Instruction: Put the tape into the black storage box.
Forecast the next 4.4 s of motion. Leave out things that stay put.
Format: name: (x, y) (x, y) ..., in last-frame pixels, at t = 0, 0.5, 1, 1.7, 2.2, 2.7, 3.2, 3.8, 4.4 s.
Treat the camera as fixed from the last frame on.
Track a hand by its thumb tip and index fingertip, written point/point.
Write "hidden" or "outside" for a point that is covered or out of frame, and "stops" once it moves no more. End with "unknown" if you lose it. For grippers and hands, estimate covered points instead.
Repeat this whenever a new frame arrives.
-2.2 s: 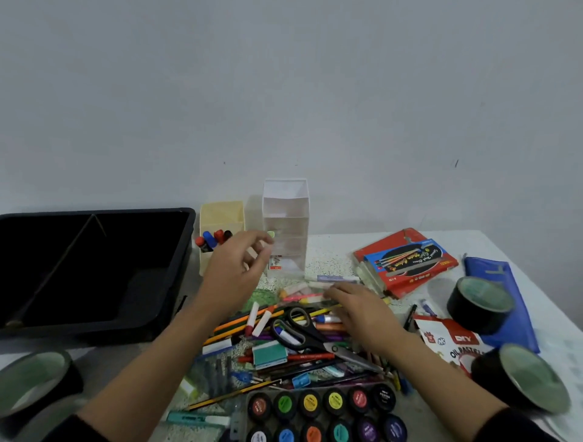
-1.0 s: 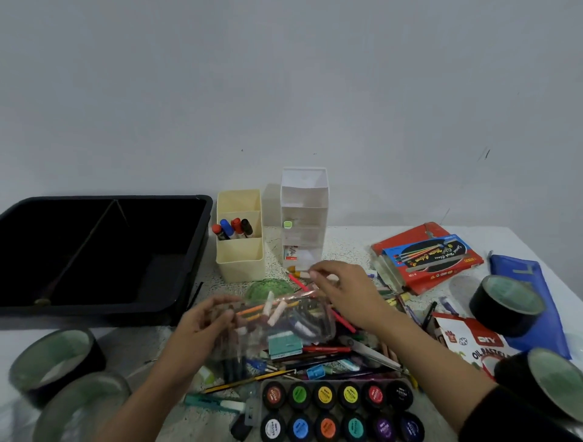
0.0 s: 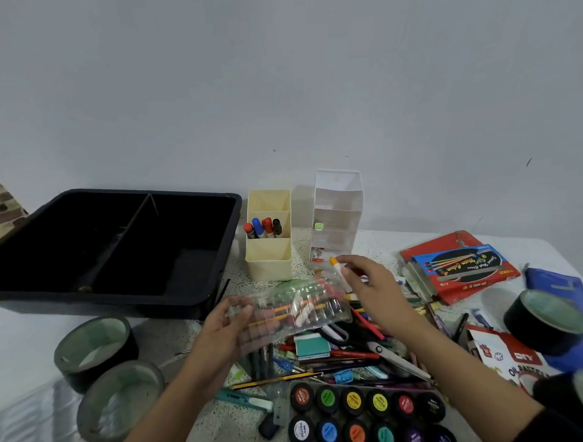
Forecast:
clear plastic pastel tray: (290, 312) (282, 323) (289, 326) (238, 322) (242, 333) (260, 327) (253, 333) stops
orange-yellow oil pastel: (341, 273) (282, 317) (247, 344) (200, 350) (202, 349) (206, 347) (214, 343) stops
red oil pastel: (297, 305) (297, 305) (297, 305) (297, 305) (303, 317) (314, 296) (328, 285) (241, 321) (230, 334)
dark red oil pastel: (305, 313) (305, 313) (305, 313) (305, 313) (305, 313) (305, 313) (318, 308) (209, 351) (219, 347)
left hand: (247, 309)/(254, 305) (251, 302)/(272, 304) (245, 322)/(258, 314) (215, 337)/(222, 320) (229, 332)/(233, 312) (276, 326)/(276, 318) (318, 309)/(311, 308) (219, 348)/(219, 334) (233, 343)/(228, 337)
right hand: (343, 267)/(333, 259) (283, 313)/(274, 292) (247, 334)/(244, 321) (297, 313)/(291, 295) (307, 316)/(309, 311) (327, 291)/(317, 290) (340, 285)/(331, 282) (247, 318)/(242, 316) (239, 339)/(235, 333)

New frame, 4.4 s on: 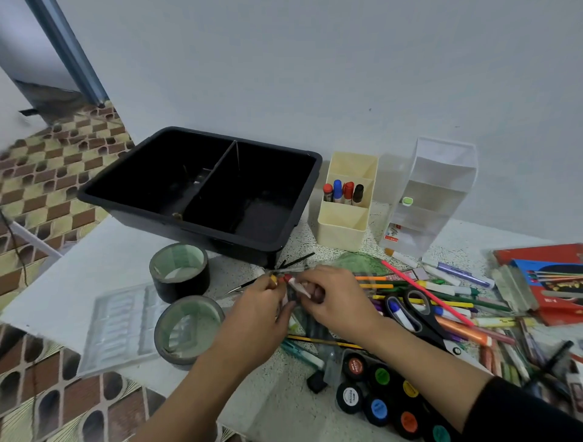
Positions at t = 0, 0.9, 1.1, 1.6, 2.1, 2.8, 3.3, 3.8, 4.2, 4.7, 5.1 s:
dark red oil pastel: (287, 296) (300, 294) (301, 294) (303, 284) stops
brown oil pastel: (401, 257) (401, 257) (401, 257) (401, 257) (369, 257) (311, 257) (314, 294) (303, 280) (304, 280) (314, 281) (323, 282)
white oil pastel: (442, 274) (442, 274) (442, 274) (442, 274) (444, 271) (369, 262) (328, 279) (317, 281) (315, 283) (325, 281) (333, 279)
left hand: (295, 296)/(291, 290) (292, 301)/(290, 277) (293, 301)/(295, 281) (391, 272)/(397, 265) (395, 261)/(407, 262) (324, 266)/(318, 261) (323, 313)/(320, 298) (309, 297)/(311, 286) (304, 302)/(308, 291) (376, 277)/(380, 269) (433, 277)/(438, 267)
right hand: (300, 295)/(297, 288) (300, 292)/(305, 295) (309, 289)/(308, 288) (447, 265)/(440, 264) (446, 274)/(442, 274) (364, 270)/(361, 261) (326, 285)/(326, 282) (317, 283)/(314, 285) (312, 288)/(312, 282) (413, 274)/(408, 275) (449, 318)/(443, 307)

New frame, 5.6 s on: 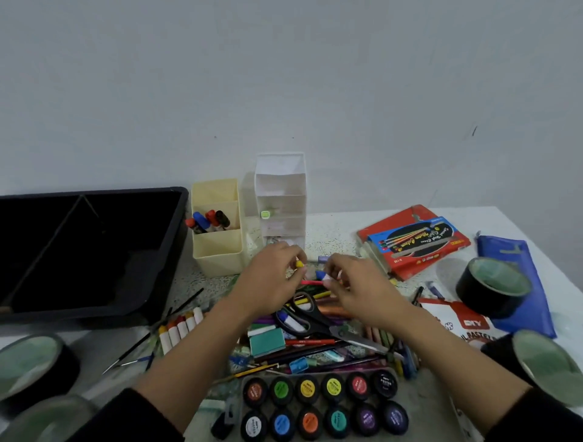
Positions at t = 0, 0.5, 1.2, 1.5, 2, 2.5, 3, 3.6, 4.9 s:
yellow oil pastel: (299, 264) (189, 324) (208, 320) (207, 323) stops
blue oil pastel: (325, 277) (226, 299) (216, 313) (214, 315) stops
green oil pastel: hidden (339, 274) (339, 274) (339, 274) (339, 274) (339, 274) (339, 274) (333, 269) (310, 274)
left hand: (307, 266)/(305, 264) (194, 309)/(190, 303) (204, 321)/(203, 302) (208, 325)/(200, 303) (215, 330)/(205, 304) (225, 318)/(219, 302) (335, 268)/(338, 260) (342, 268)/(337, 260) (316, 278)/(312, 275)
right hand: (324, 280)/(325, 275) (221, 295)/(218, 286) (217, 307)/(212, 309) (216, 311)/(210, 314) (217, 321)/(211, 312) (233, 303)/(222, 298) (375, 290)/(364, 288) (363, 292)/(352, 275) (377, 285)/(373, 277)

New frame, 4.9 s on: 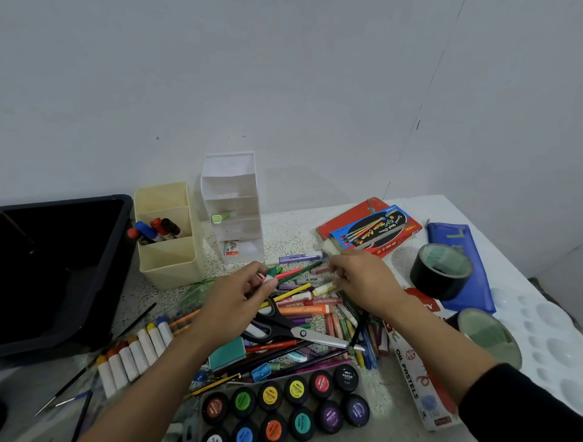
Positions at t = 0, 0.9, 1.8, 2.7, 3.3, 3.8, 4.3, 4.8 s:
green oil pastel: (271, 275) (253, 280) (169, 328) (172, 337) (159, 340) (147, 344) (147, 344) hidden
left hand: (274, 280)/(271, 277) (258, 288)/(258, 283) (169, 312)/(157, 315) (164, 370)/(143, 317) (9, 398)/(24, 386) outside outside outside
right hand: (337, 280)/(333, 272) (317, 286)/(313, 286) (188, 353)/(184, 329) (169, 350)/(174, 339) (86, 384)/(91, 378) outside outside outside

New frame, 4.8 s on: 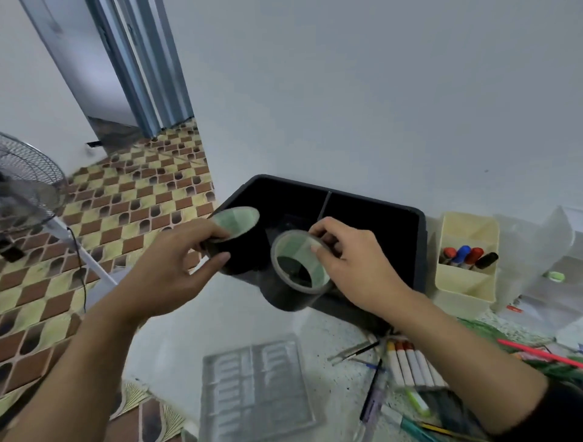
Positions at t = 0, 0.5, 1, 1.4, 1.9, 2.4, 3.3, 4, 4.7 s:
grey tape roll: (297, 269) (268, 236) (271, 257) stops
black tape roll: outside outside outside outside outside outside outside (268, 203) (258, 216)
black tape roll: outside outside outside outside outside outside outside (338, 220) (287, 223)
left hand: (230, 255)/(230, 243) (229, 232)/(230, 240) (237, 241)/(216, 261) (344, 248)/(331, 270) outside outside outside (265, 218)/(269, 211) (256, 224)/(252, 231)
right hand: (313, 243)/(307, 240) (285, 221)/(279, 217) (277, 237)/(276, 236) (383, 250)/(381, 248) outside outside outside (333, 224)/(345, 238) (278, 234)/(288, 242)

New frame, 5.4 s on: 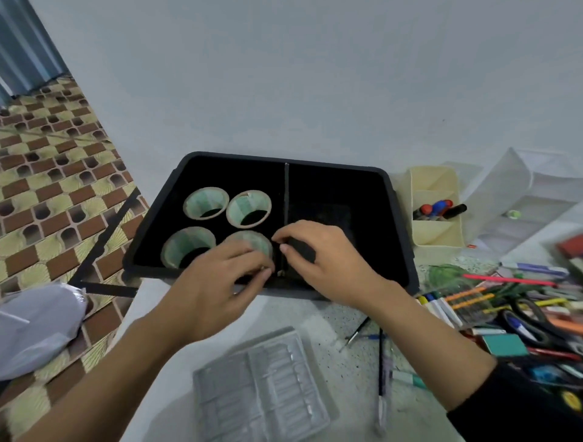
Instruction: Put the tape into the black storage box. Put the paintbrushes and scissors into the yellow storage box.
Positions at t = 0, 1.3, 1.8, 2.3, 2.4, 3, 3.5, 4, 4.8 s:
clear plastic pastel tray: (455, 308) (455, 308) (433, 318) (415, 338) (391, 348) (289, 369) (305, 354) stops
orange-yellow oil pastel: (395, 329) (395, 329) (392, 327) (362, 347) (340, 359) (257, 404) (271, 408) stops
red oil pastel: (403, 326) (403, 326) (399, 323) (370, 343) (348, 354) (264, 393) (278, 397) stops
dark red oil pastel: (411, 323) (411, 323) (407, 320) (377, 338) (356, 348) (270, 382) (283, 386) stops
brown oil pastel: hidden hidden (406, 315) (385, 335) (365, 344) (279, 375) (291, 382) (291, 382) hidden
white oil pastel: hidden hidden (414, 312) (395, 333) (375, 341) (287, 366) (296, 370) (296, 370) hidden
yellow oil pastel: (430, 308) hidden (426, 313) (408, 333) (386, 340) (295, 359) (297, 359) (297, 359) hidden
thin black paintbrush: (362, 326) (362, 326) (362, 326) (362, 326) (362, 326) (362, 326) (362, 326) (362, 341) (376, 335)
left hand: (268, 269)/(271, 271) (392, 356)/(385, 330) (404, 357)/(373, 327) (329, 363)/(326, 339) (313, 359)/(313, 340) (257, 334)/(262, 323) (292, 375)/(293, 328) (313, 379)/(317, 342) (359, 364)/(362, 355)
right hand: (284, 244)/(275, 240) (430, 306)/(441, 313) (436, 348)/(414, 301) (424, 373)/(397, 327) (404, 381)/(378, 338) (304, 391)/(282, 358) (341, 362)/(329, 343) (369, 347)/(358, 347) (398, 338)/(377, 336)

